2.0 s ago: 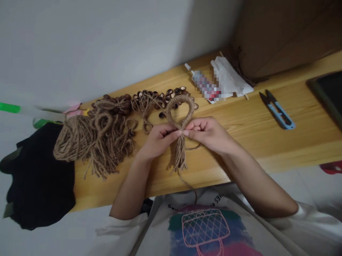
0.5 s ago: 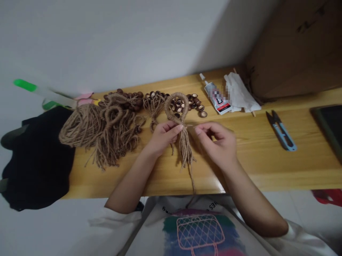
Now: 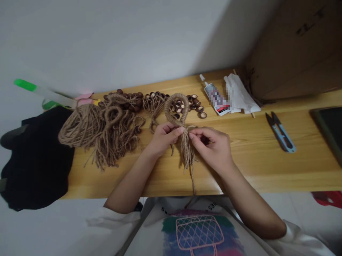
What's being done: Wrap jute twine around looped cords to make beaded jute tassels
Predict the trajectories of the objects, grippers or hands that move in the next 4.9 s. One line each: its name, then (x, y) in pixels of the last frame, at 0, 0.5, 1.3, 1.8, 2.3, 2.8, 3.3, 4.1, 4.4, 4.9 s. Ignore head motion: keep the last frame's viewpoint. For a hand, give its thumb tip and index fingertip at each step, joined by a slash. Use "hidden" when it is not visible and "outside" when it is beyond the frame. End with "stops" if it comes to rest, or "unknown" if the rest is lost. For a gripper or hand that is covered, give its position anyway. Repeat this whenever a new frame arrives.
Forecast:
left hand: (186, 129)/(182, 132) (190, 132)/(186, 132) (189, 131)/(184, 133) (188, 130)/(182, 133) (190, 132)/(189, 132) (190, 134)/(186, 135) (190, 135)/(182, 139) (189, 130)/(183, 136) (186, 129)/(181, 135) (184, 126)/(177, 135)
right hand: (192, 135)/(189, 136) (191, 139)/(188, 138) (195, 136)/(197, 141) (195, 126)/(193, 135) (183, 117)/(185, 126) (187, 120)/(185, 124) (185, 119)/(183, 124) (194, 114)/(189, 126) (193, 117)/(192, 120) (186, 121)/(186, 131)

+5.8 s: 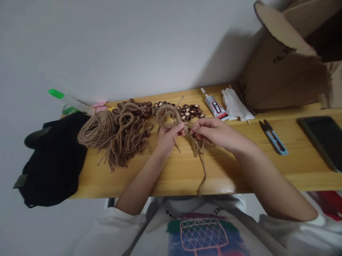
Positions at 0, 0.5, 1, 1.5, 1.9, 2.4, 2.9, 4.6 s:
looped jute tassel with wrapping twine: (184, 128) (187, 130) (187, 129) (187, 124) (188, 125) (199, 127) (197, 130) (191, 132)
left hand: (185, 124)/(185, 125) (188, 129)/(185, 136) (190, 128)/(189, 128) (186, 120)/(187, 119) (186, 120)/(190, 122) (197, 121)/(205, 126) (195, 125)/(201, 127) (190, 127)/(198, 131)
right hand: (190, 129)/(195, 136) (190, 127)/(194, 136) (192, 129)/(191, 140) (190, 135)/(185, 136) (192, 138)/(186, 137) (202, 137)/(196, 146) (200, 136)/(196, 136) (193, 137)/(190, 139)

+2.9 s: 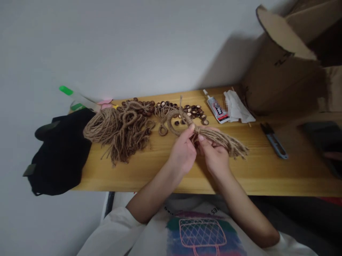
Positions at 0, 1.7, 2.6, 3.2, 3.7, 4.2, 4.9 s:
looped jute tassel with wrapping twine: (196, 129) (190, 131) (191, 134) (193, 134) (194, 129) (197, 129) (189, 133)
left hand: (195, 124)/(201, 126) (189, 125)/(197, 130) (190, 130)/(197, 134) (192, 130)/(191, 131) (186, 129)/(189, 118) (197, 138)/(191, 139) (197, 131)/(196, 136)
right hand: (199, 135)/(196, 135) (192, 135)/(190, 137) (195, 144)/(189, 141) (197, 142)/(191, 137) unknown

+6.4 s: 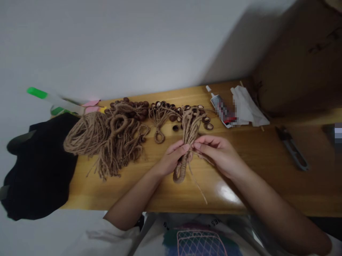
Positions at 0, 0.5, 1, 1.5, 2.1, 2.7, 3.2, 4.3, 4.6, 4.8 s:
looped jute tassel with wrapping twine: (188, 145) (189, 147) (189, 147) (190, 148) (183, 143) (184, 142) (189, 147) (187, 148) (183, 146) (178, 140)
left hand: (191, 145)/(190, 150) (192, 146)/(191, 152) (193, 147)/(193, 152) (196, 147)/(193, 154) (188, 140)/(186, 147) (189, 140)/(187, 147) (195, 146)/(193, 152) (189, 147)/(189, 154) (189, 143)/(187, 151) (183, 137)/(180, 147)
right hand: (192, 146)/(194, 146) (192, 148)/(194, 146) (192, 149)/(195, 147) (198, 148)/(200, 151) (195, 147)/(196, 146) (207, 132)/(214, 122) (194, 143)/(196, 144) (196, 162)/(197, 159) (193, 160)/(192, 160) (191, 153)/(187, 154)

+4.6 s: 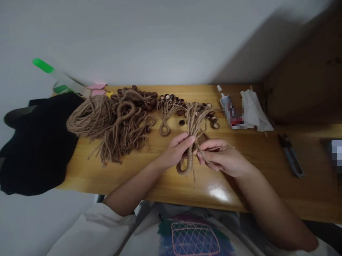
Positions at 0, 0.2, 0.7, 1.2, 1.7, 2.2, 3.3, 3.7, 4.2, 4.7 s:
looped jute tassel with wrapping twine: (191, 139) (186, 133) (187, 132) (188, 133) (188, 134) (191, 136) (196, 143) (194, 141) stops
left hand: (199, 137)/(193, 146) (193, 130)/(186, 140) (191, 131)/(189, 139) (191, 132)/(193, 137) (193, 132)/(194, 137) (196, 135)/(196, 141) (202, 143)/(201, 148) (200, 139)/(200, 146) (197, 135)/(196, 141) (196, 137)/(199, 141)
right hand: (201, 153)/(199, 154) (199, 147)/(194, 148) (198, 152)/(196, 161) (195, 157)/(202, 166) (196, 155)/(203, 162) (196, 160)/(201, 166) (207, 141)/(206, 148) (206, 142)/(208, 143) (204, 145)/(200, 143) (202, 145)/(202, 147)

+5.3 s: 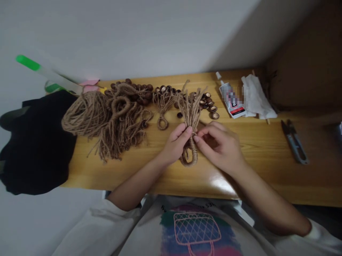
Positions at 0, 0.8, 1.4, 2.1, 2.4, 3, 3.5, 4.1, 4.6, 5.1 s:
looped jute tassel with wrapping twine: (191, 131) (191, 132) (190, 135) (190, 135) (194, 138) (194, 142) (194, 145) (191, 141) (192, 145) (192, 146)
left hand: (196, 127)/(195, 133) (197, 130)/(195, 132) (198, 138)/(197, 133) (197, 140)/(199, 132) (196, 146)/(198, 140) (201, 149)/(203, 142) (205, 154)/(212, 140) (195, 147)/(197, 140) (199, 152)/(207, 134) (205, 156)/(203, 122)
right hand: (198, 138)/(199, 140) (197, 142)/(196, 144) (201, 133)/(198, 134) (197, 136)/(201, 145) (198, 145)/(201, 147) (195, 146)/(199, 145) (196, 150)/(199, 149) (193, 144)/(200, 147) (194, 149)/(195, 146) (195, 150)/(195, 154)

